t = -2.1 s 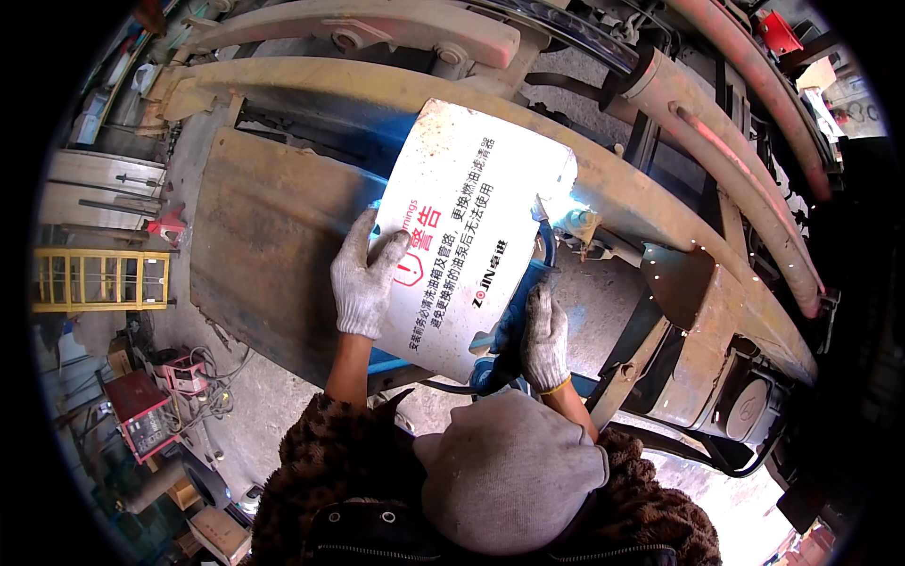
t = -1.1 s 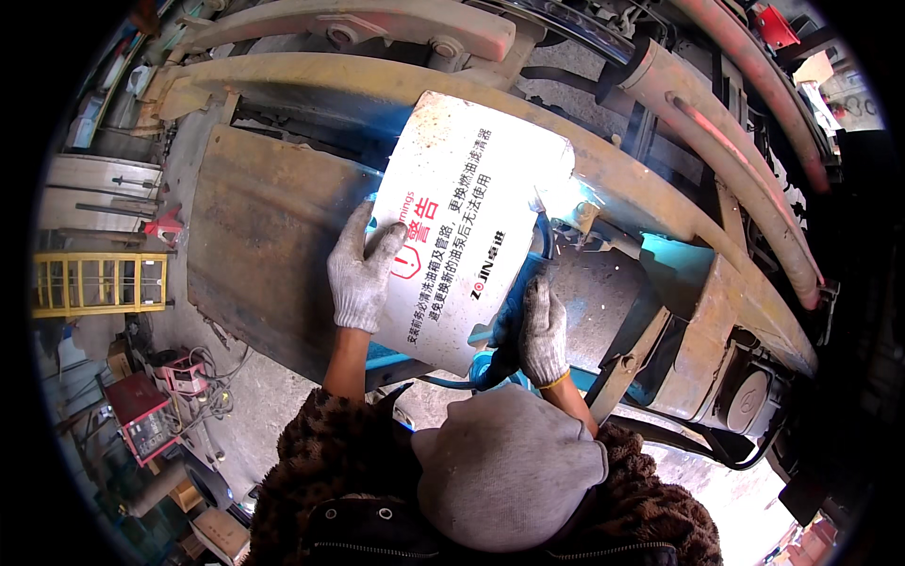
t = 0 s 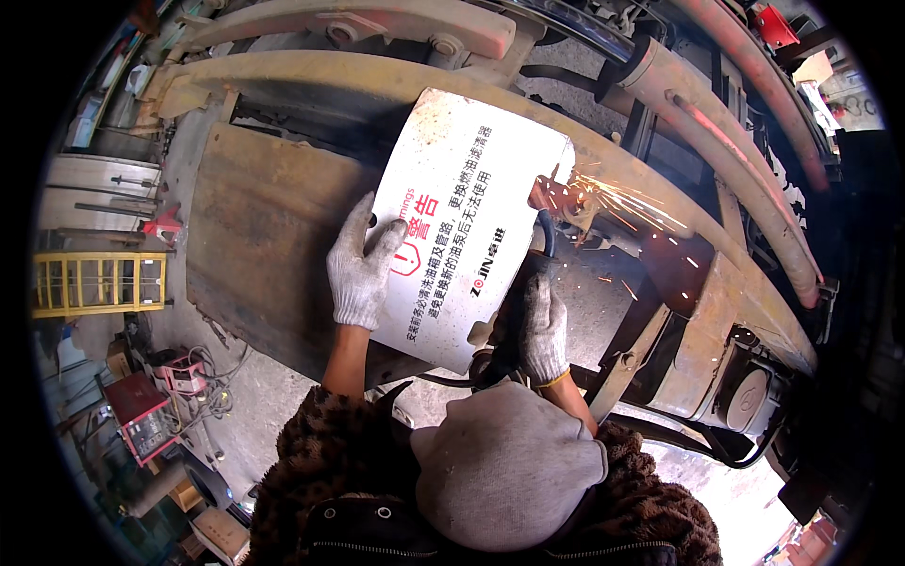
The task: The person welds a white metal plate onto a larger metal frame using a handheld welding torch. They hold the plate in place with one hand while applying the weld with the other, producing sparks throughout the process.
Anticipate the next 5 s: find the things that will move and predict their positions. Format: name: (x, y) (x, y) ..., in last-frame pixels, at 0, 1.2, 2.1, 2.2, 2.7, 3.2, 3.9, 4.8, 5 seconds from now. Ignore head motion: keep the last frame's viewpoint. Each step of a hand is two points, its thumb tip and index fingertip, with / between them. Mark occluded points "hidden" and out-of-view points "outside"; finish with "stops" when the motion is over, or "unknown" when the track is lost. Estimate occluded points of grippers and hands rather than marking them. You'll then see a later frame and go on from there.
white printed warning plate: (462, 226) (428, 227) (469, 228) (469, 228) (468, 229) (409, 206) (396, 275) (307, 187) (284, 208)
black welding torch with copper nozzle: (539, 266) (543, 264) (558, 261) (557, 261) (556, 261) (552, 274) (551, 297) (524, 295) (517, 286)
left hand: (398, 226)/(372, 200) (369, 221)/(347, 203) (416, 224)/(387, 196) (415, 225)/(386, 198) (412, 227)/(384, 200) (337, 213)/(321, 193) (342, 235)/(330, 222) (257, 205)/(261, 192) (249, 197)/(263, 189)
right hand: (537, 278)/(515, 293) (539, 273)/(515, 279) (552, 271)/(529, 286) (551, 272)/(526, 286) (547, 271)/(521, 285) (539, 284)/(515, 287) (550, 304)/(525, 301) (518, 305)/(503, 312) (506, 299)/(493, 304)

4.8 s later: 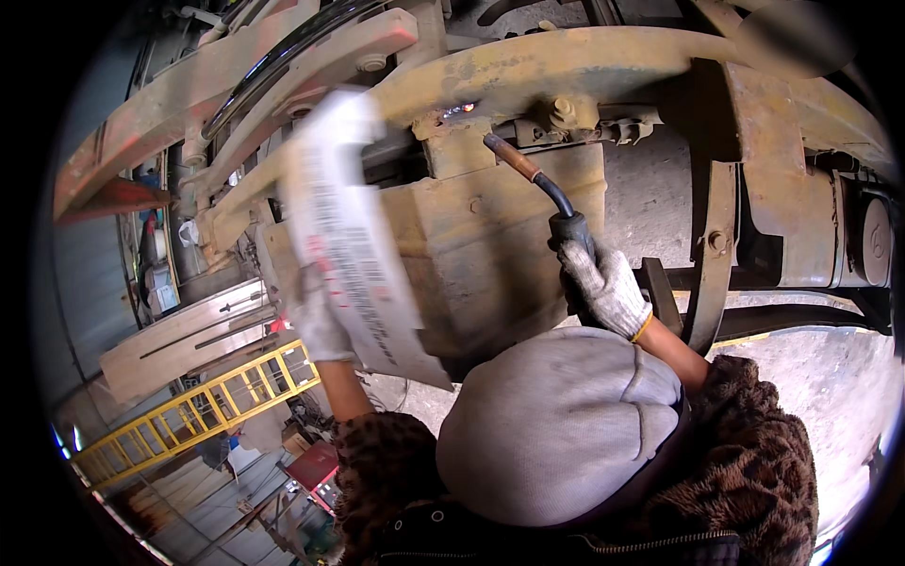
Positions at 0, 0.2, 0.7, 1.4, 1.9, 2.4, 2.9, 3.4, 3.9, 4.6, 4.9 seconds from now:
white printed warning plate: (351, 241) (344, 265) (385, 273) (453, 241) (463, 236) (461, 239) (463, 237) (466, 239) stops
black welding torch with copper nozzle: (570, 232) (562, 226) (525, 214) (539, 213) (541, 213) (540, 214) (543, 211) (543, 214) (545, 215) (552, 216) (552, 215)
left hand: (317, 275)/(320, 263) (310, 272)/(323, 259) (345, 279)/(360, 262) (399, 252)/(388, 244) (409, 248)/(391, 242) (409, 249)/(391, 244) (410, 250)/(391, 247) (414, 251)/(395, 244) (414, 250)/(398, 245) (421, 251)/(405, 243) (422, 252)/(406, 245)
right hand: (562, 246)/(563, 258) (551, 245)/(553, 254) (515, 230)/(526, 245) (528, 229)/(533, 241) (528, 230)/(534, 242) (530, 228)/(533, 241) (532, 230)/(535, 239) (532, 230)/(535, 244) (534, 230)/(535, 244) (543, 230)/(545, 245) (544, 230)/(547, 244)

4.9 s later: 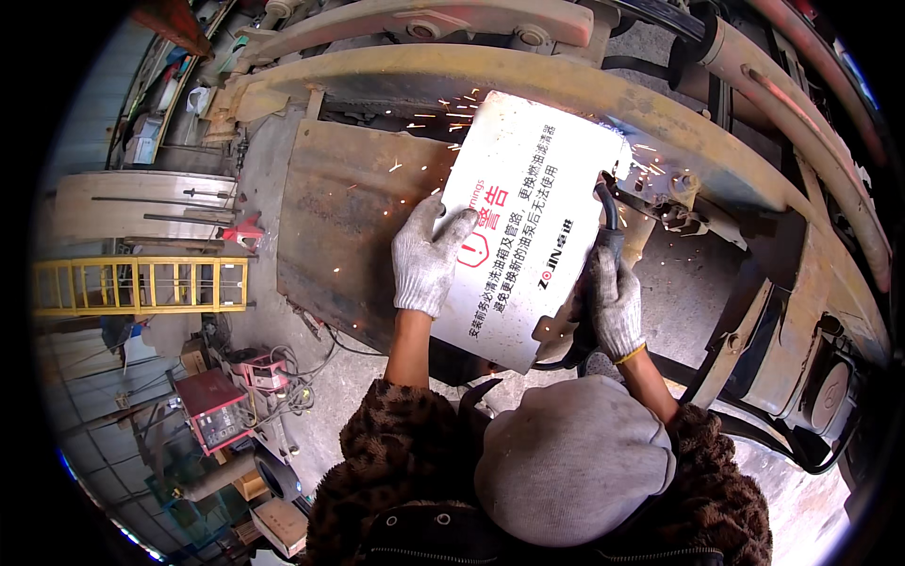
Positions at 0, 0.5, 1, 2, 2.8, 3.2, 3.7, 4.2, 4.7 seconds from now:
white printed warning plate: (526, 229) (471, 217) (498, 224) (532, 232) (533, 233) (535, 237) (536, 237) (489, 217) (522, 234)
black welding torch with copper nozzle: (609, 243) (607, 250) (610, 247) (616, 249) (616, 250) (617, 253) stops
left hand: (474, 215)/(452, 200) (420, 210)/(408, 203) (449, 213)/(435, 201) (479, 218)/(458, 204) (481, 220)/(460, 206) (486, 220)/(462, 207) (485, 222)/(455, 209) (436, 216)/(421, 208) (466, 226)/(446, 212)
right hand: (601, 252)/(587, 266) (600, 260)/(589, 277) (603, 257)/(589, 271) (606, 258)/(591, 271) (608, 261)/(592, 274) (611, 262)/(597, 280) stops

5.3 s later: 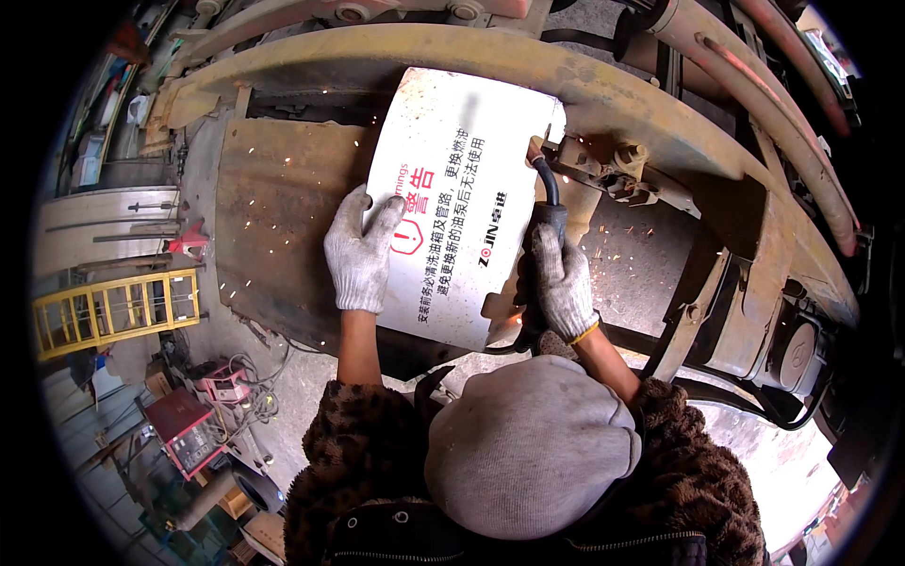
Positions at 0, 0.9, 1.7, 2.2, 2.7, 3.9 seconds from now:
white printed warning plate: (457, 207) (457, 209) (459, 209) (458, 210) (432, 207) (462, 211)
left hand: (396, 202)/(368, 189) (401, 201)/(379, 192) (403, 199)/(377, 189) (404, 197)/(382, 187) (374, 201)/(363, 191) (402, 204)/(380, 191)

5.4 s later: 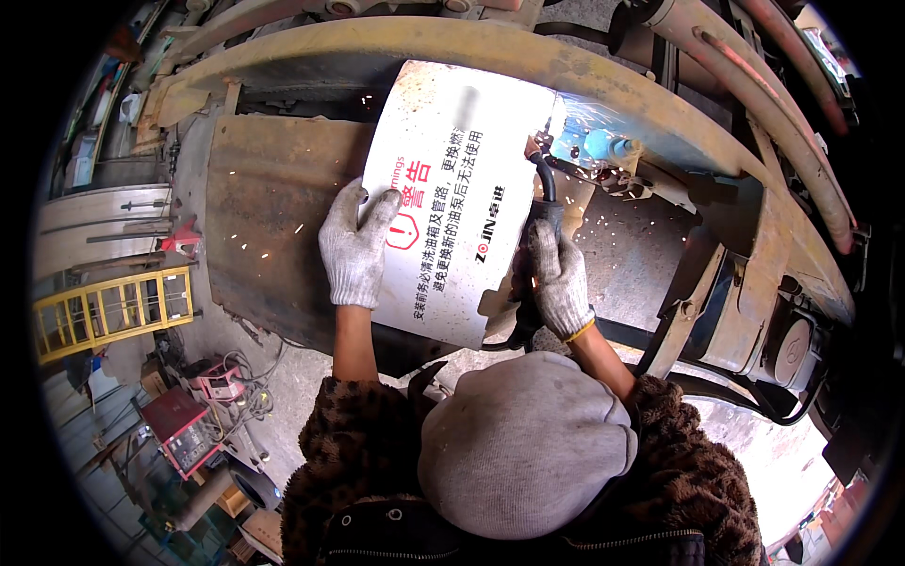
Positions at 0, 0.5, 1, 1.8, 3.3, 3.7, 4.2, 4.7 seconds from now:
white printed warning plate: (452, 202) (451, 202) (452, 202) (414, 198) (453, 205) (452, 206) (410, 192) (433, 199)
left hand: (392, 195)/(370, 181) (390, 196)/(368, 183) (390, 196)/(371, 183) (354, 198)/(342, 188) (398, 200)/(373, 187) (397, 201)/(375, 186) (349, 199)/(336, 192) (374, 201)/(355, 190)

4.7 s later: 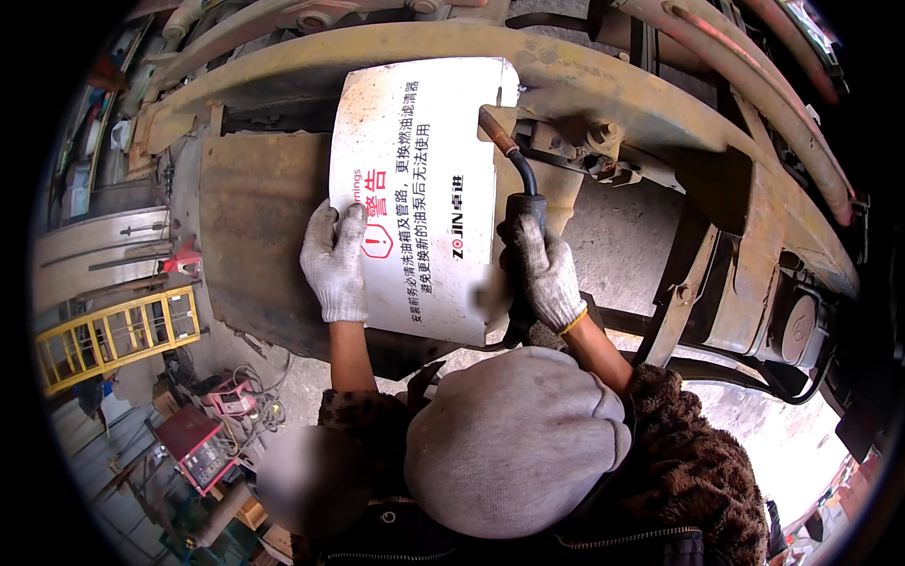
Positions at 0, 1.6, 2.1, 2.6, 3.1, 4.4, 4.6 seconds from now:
white printed warning plate: (417, 200) hidden (437, 205) (439, 204) (438, 204) (418, 201) (426, 205)

